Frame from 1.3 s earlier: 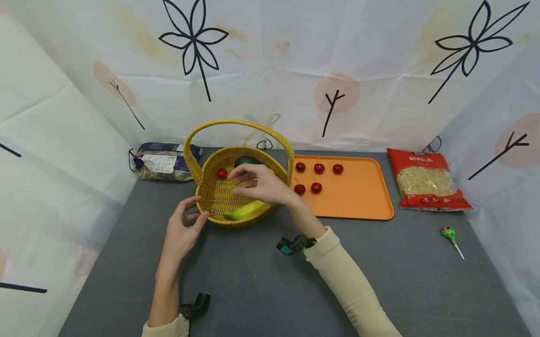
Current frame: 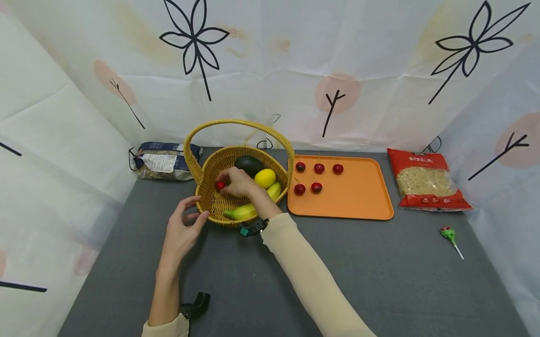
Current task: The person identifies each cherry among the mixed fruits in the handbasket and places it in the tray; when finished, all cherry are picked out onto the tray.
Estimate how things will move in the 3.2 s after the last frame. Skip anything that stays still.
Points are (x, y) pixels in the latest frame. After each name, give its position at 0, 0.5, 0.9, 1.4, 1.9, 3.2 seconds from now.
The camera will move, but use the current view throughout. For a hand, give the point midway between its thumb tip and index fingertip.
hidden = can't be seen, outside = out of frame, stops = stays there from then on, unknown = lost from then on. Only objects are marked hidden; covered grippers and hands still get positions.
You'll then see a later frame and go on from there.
red cherry: (220, 185) (218, 188) (219, 189) (223, 190) (292, 195) (335, 191)
right hand: (216, 188) (215, 191) (215, 191) (219, 193) (286, 198) (334, 193)

